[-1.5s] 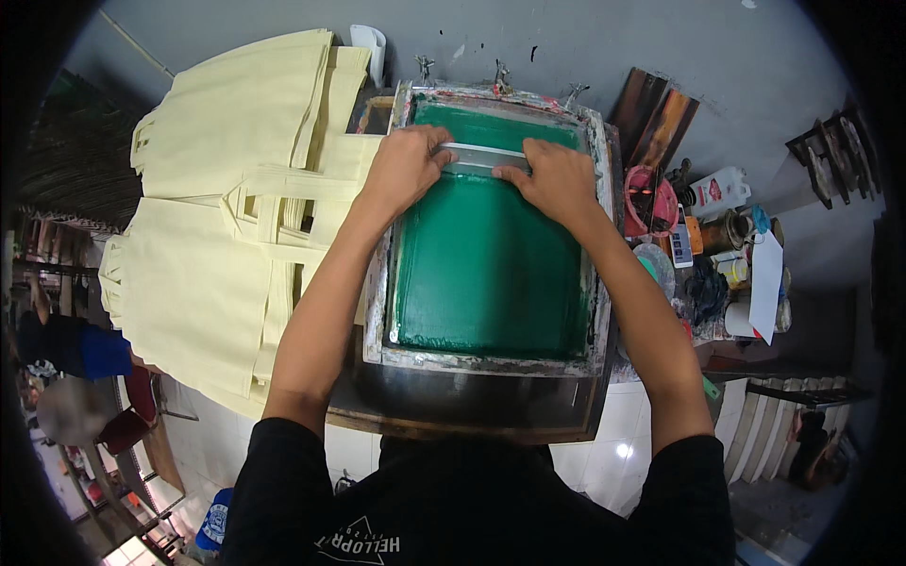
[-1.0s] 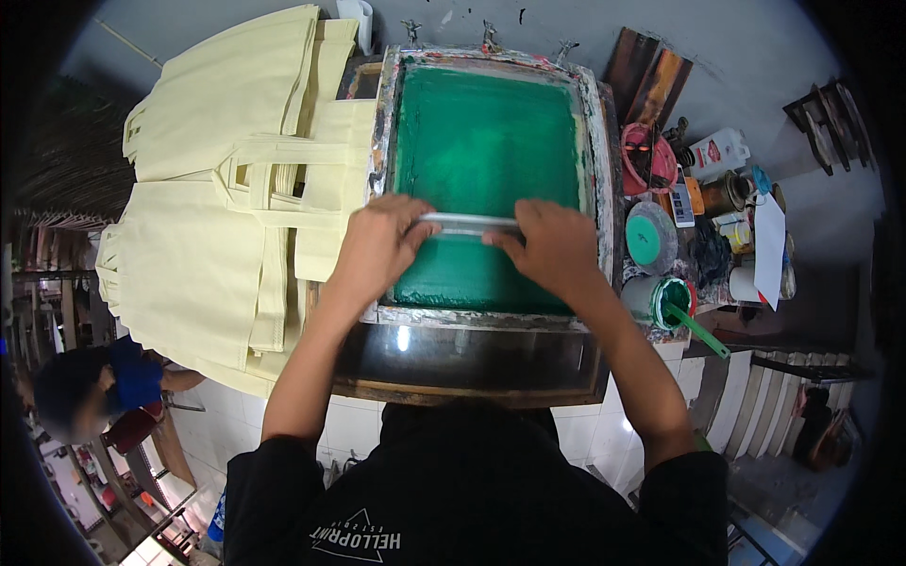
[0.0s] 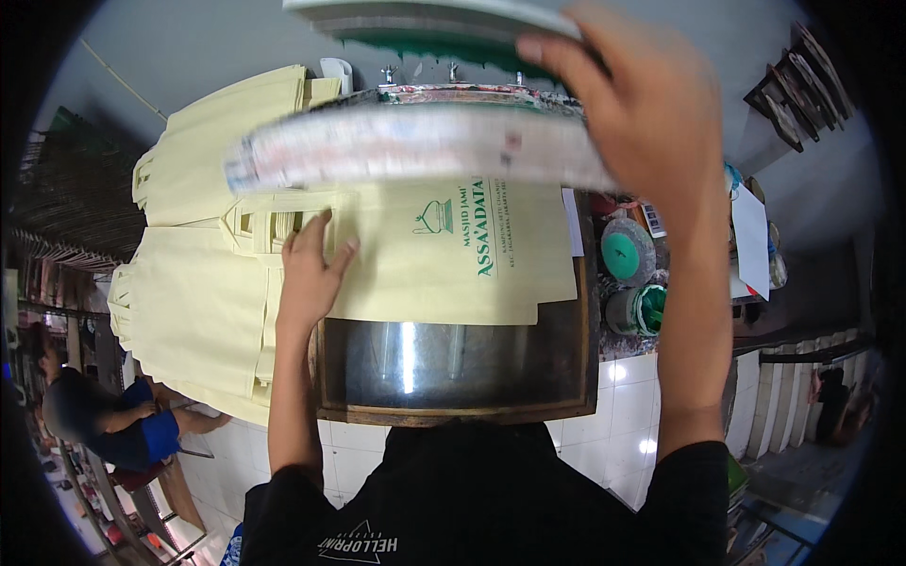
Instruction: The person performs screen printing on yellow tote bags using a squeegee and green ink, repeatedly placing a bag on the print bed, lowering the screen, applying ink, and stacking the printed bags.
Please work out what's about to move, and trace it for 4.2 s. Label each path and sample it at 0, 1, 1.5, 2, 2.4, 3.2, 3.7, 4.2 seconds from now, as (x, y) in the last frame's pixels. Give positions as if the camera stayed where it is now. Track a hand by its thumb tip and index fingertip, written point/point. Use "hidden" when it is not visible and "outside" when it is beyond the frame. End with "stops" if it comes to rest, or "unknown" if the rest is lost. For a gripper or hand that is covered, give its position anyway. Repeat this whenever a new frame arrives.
green-inked printing screen frame: (453, 125) (474, 22) (464, 31) stops
yellow tote bag: (446, 243) (166, 296) (203, 278) (203, 278) (203, 278) (203, 278) hidden hidden
yellow tote bag: (439, 314) (439, 314) (438, 228) (437, 231) (430, 234) (425, 234) (441, 231) (440, 235)
left hand: (352, 248)/(321, 211) (100, 314)/(91, 321) (531, 269)/(517, 254) (521, 259)/(514, 246) (518, 252)/(514, 238) (513, 246)/(513, 243) (539, 241)/(536, 228) (549, 212)/(529, 164)
right hand: (549, 60)/(566, 52) outside outside outside outside outside outside outside

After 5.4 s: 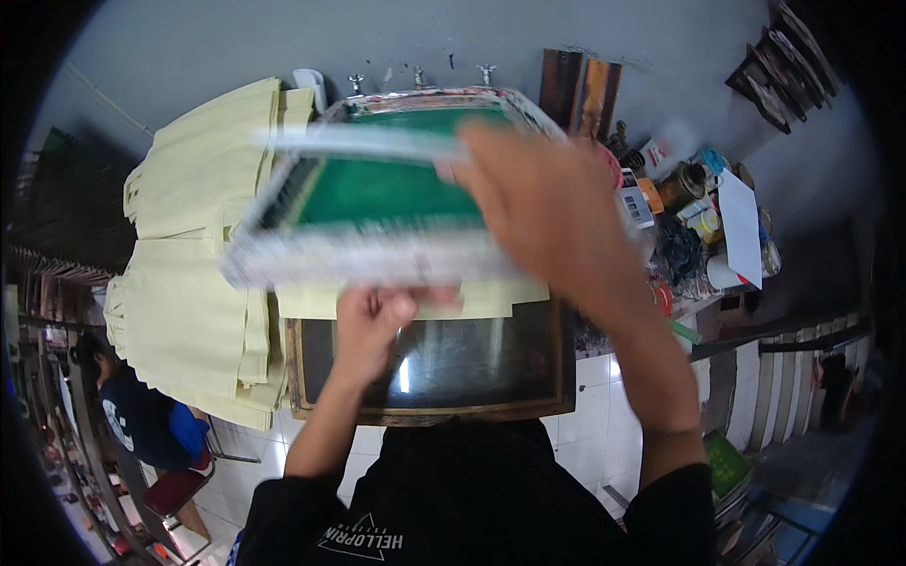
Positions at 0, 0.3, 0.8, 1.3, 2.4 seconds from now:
metal-handled squeegee: (411, 146) (435, 285) (430, 296) (415, 128) (416, 251)
green-inked printing screen frame: (411, 184) (422, 222) stops
left hand: (418, 293)/(430, 268) (432, 353)/(442, 362) (436, 359)/(442, 367) (425, 364)/(446, 365) (391, 259)/(383, 252)
right hand: (458, 168)/(474, 156) (453, 294)/(464, 287) (453, 297)/(464, 291) (431, 131)/(443, 119) (431, 266)/(467, 246)

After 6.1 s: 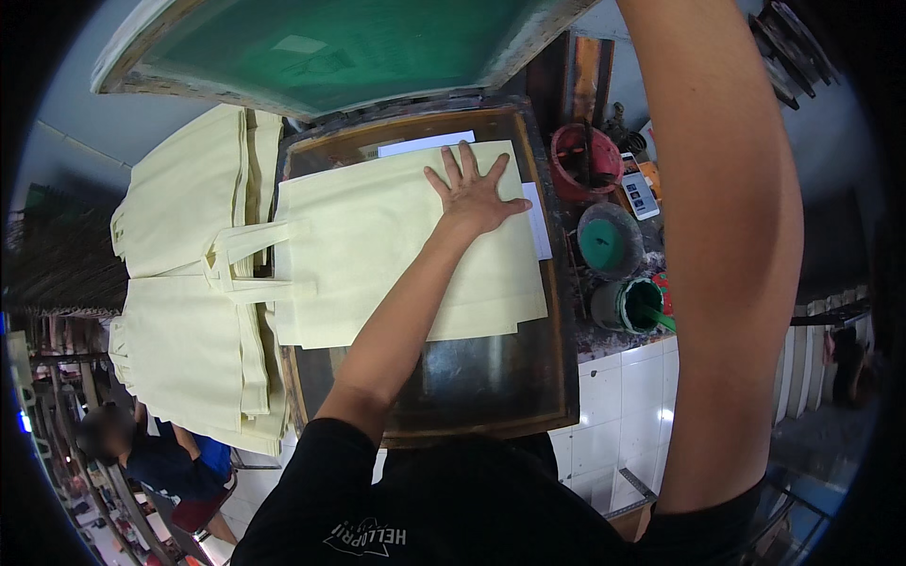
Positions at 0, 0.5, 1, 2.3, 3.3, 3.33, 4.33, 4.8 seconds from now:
metal-handled squeegee: hidden hidden (415, 341) (387, 165) (421, 342) (420, 342) hidden hidden
green-inked printing screen frame: hidden (347, 80) (409, 237) (419, 243) (413, 234) (414, 233) (347, 51) (341, 45)
yellow tote bag: (413, 243) (405, 247) (285, 272) (285, 272) (285, 272) (285, 272) (287, 275) (194, 359)
yellow tote bag: (411, 340) (411, 340) (411, 340) (411, 340) (411, 340) (411, 340) (411, 340) (389, 251)
left hand: (531, 207)/(501, 157) (509, 184)/(476, 130) (415, 376)/(431, 384) (359, 171)/(352, 161) (382, 379)/(330, 320) (379, 377)/(324, 321) (169, 298)/(165, 295) (430, 222)/(408, 177)

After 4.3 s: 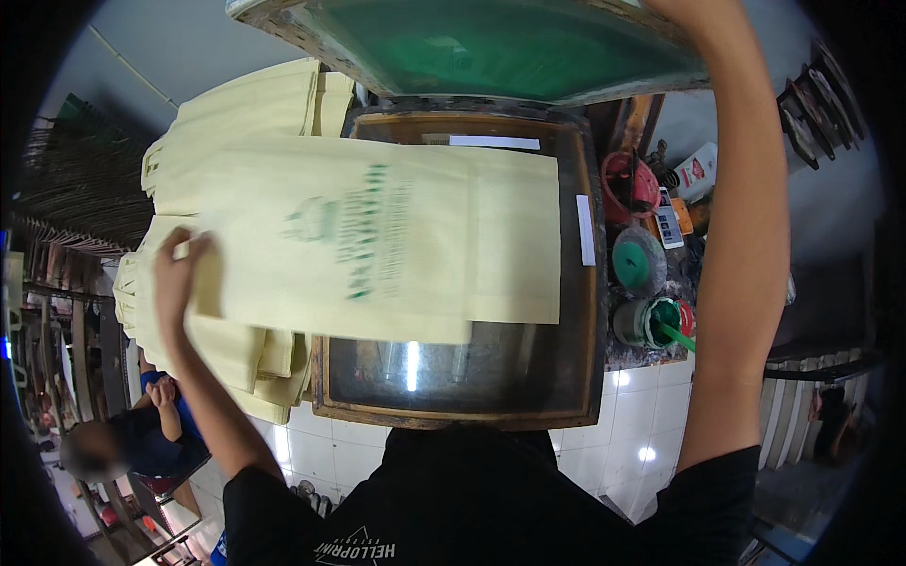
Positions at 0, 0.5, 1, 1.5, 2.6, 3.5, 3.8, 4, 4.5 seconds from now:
metal-handled squeegee: hidden hidden hidden hidden (468, 328) (467, 124) (461, 145) (462, 172) (460, 304)
green-inked printing screen frame: (488, 35) (489, 29) (496, 31) (504, 34) (472, 218) stops
yellow tote bag: (337, 238) (232, 298) (232, 298) (232, 298) hidden hidden hidden hidden hidden
yellow tote bag: (503, 238) (450, 232) (467, 236) (464, 237) (358, 232) stops
left hand: (201, 238)/(195, 235) (489, 213)/(473, 168) (575, 218)/(551, 163) (580, 214)/(550, 159) (463, 362)/(467, 369) (457, 320)/(471, 310) (430, 149)/(427, 133) (430, 175)/(426, 162) (424, 306)/(422, 294)

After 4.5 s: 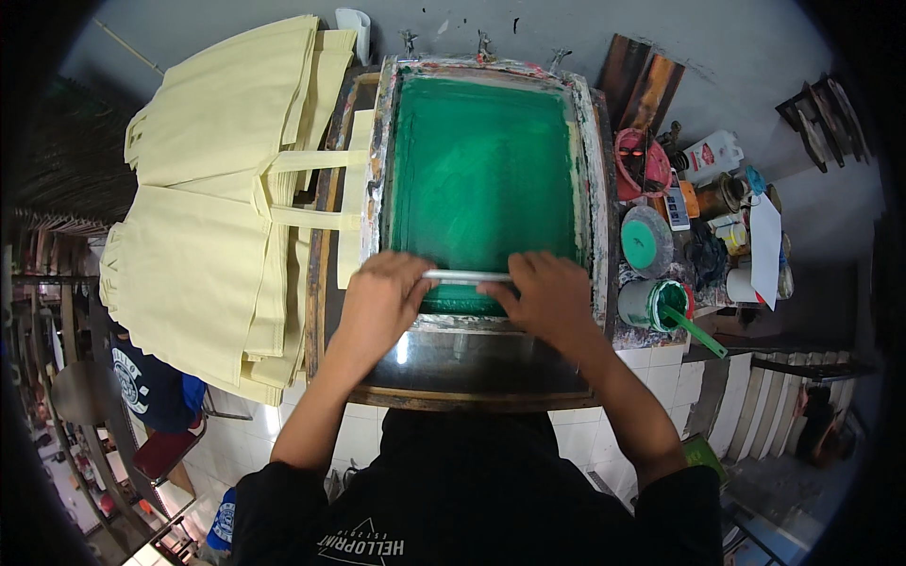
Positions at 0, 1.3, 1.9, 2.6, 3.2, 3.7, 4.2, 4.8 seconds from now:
green-inked printing screen frame: (484, 187) outside outside outside outside outside outside outside
yellow tote bag: (354, 198) (440, 196) (151, 283) (104, 351) hidden hidden hidden hidden
small bunch of yellow tote bags: (224, 99) (224, 99) (224, 99) (210, 107) (216, 105) (222, 100) (307, 166) (464, 201)
left hand: (431, 279)/(429, 265) (332, 190)/(320, 180) (172, 207)/(152, 186) (271, 151)/(254, 132) (271, 160)/(256, 137) (232, 137)/(225, 129) (373, 245)/(388, 213) (579, 233)/(576, 208)

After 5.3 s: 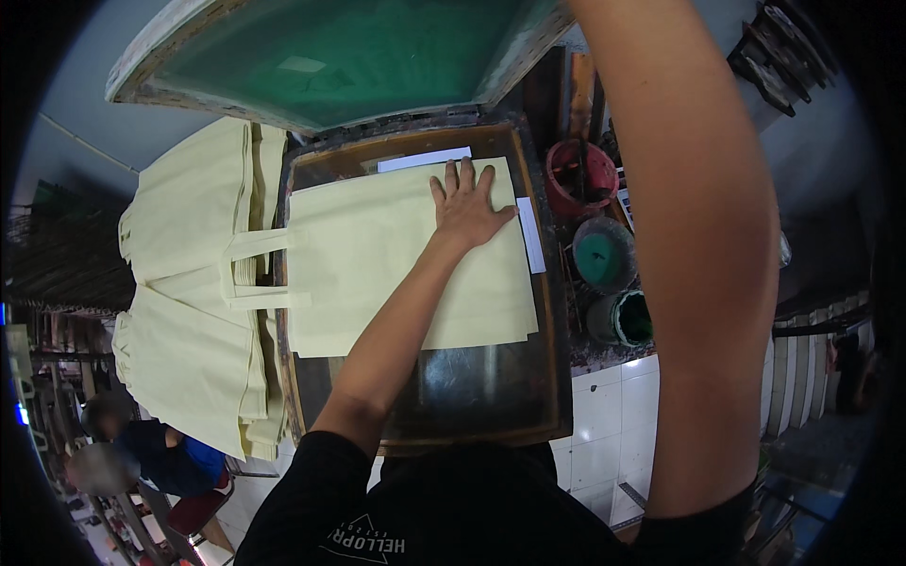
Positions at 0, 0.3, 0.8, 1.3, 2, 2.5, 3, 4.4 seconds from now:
metal-handled squeegee: hidden hidden hidden (410, 329) (407, 280) (393, 140) (390, 187) (278, 124)
green-inked printing screen frame: (354, 50) (355, 54) (354, 65) (409, 245) (414, 245) (419, 255) (419, 255) (314, 213)
small bunch of yellow tote bags: (408, 258) (412, 258) (415, 254) (297, 277) (297, 277) (297, 277) (297, 277) (402, 282)
left hand: (515, 212)/(490, 169) (518, 210)/(489, 168) (516, 185)/(480, 144) (404, 385)/(419, 391) (413, 393)/(420, 398) (404, 399)/(424, 397) (362, 194)/(355, 184) (305, 309)/(259, 269)
right hand: outside outside outside (428, 330)/(434, 318) (422, 284)/(436, 272) (403, 149)/(427, 133) (402, 200)/(438, 178) (390, 149)/(387, 121)

